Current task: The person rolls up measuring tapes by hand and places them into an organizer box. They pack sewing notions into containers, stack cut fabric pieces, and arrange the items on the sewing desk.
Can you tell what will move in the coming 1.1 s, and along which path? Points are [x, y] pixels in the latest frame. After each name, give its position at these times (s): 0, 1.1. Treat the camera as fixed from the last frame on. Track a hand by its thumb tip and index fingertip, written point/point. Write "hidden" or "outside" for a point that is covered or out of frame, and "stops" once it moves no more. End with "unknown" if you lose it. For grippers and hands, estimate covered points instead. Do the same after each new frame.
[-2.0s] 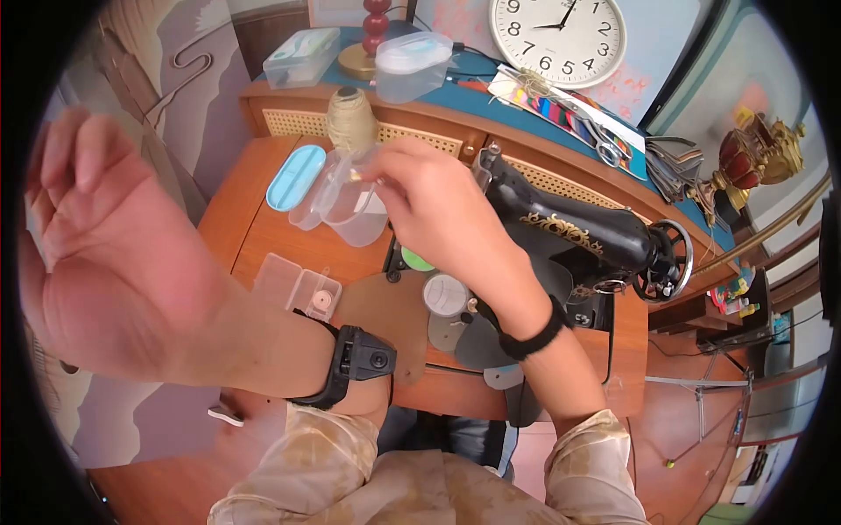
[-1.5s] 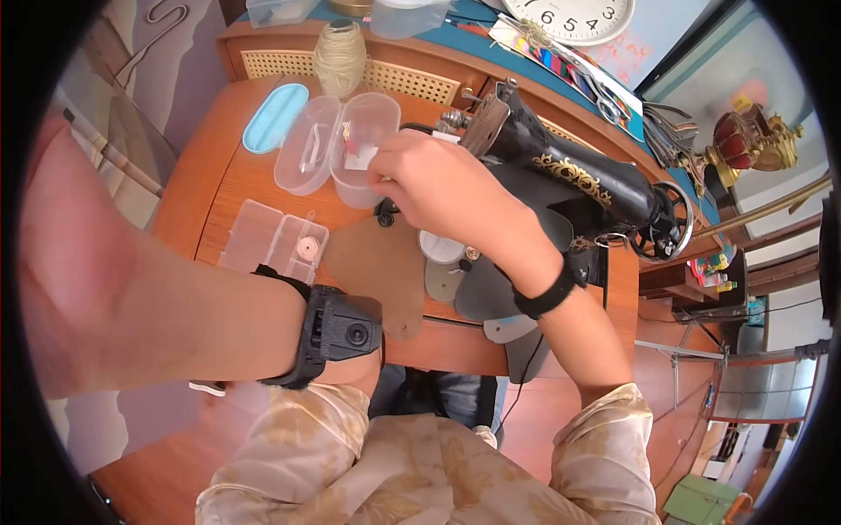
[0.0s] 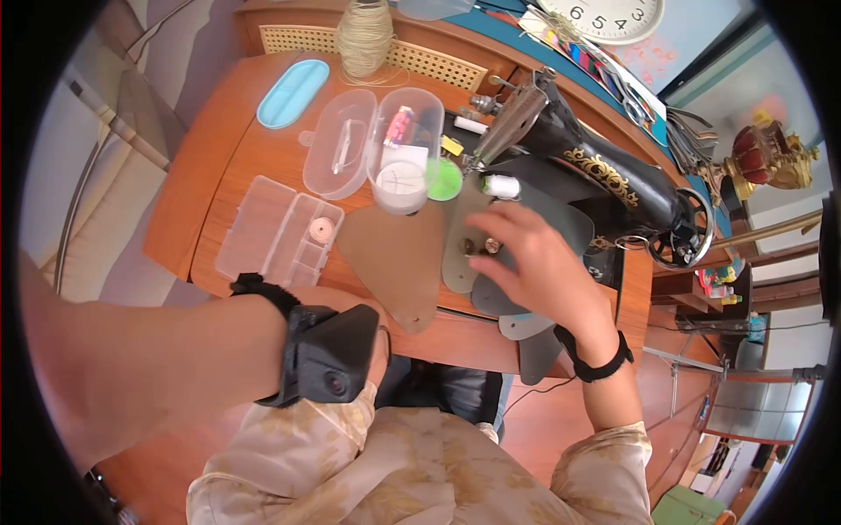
small metal bobbins: [482, 245] [546, 125]
right hand: [484, 251]/[478, 222] [588, 163]/[599, 152]

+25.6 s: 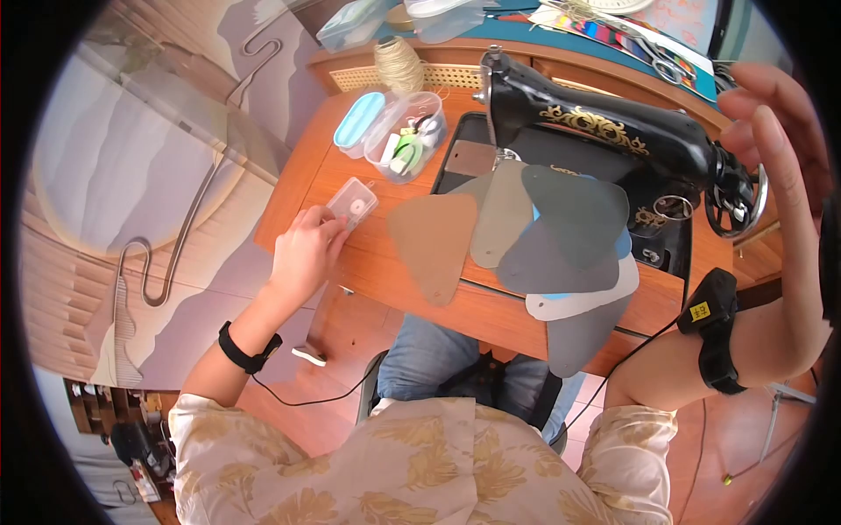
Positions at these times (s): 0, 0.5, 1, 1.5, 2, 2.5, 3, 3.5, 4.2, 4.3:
clear rectangular compartment case: [348, 207] [325, 225] stops
brown triangular fabric piece: [434, 241] [439, 243] [446, 218] [647, 56] [642, 107] [440, 45] [423, 83] [520, 117] [573, 102] [576, 101]
dark green triangular fabric piece: [578, 217] [578, 217] [578, 217] [578, 217] [578, 217] [578, 217] [592, 162] [607, 53] [635, 151] [638, 152]
left hand: [344, 238]/[345, 225] [432, 248]/[431, 202] [445, 197]/[447, 177] [583, 9]/outside [651, 49]/outside outside [360, 17]/outside [499, 10]/outside [559, 14]/outside [562, 13]/outside

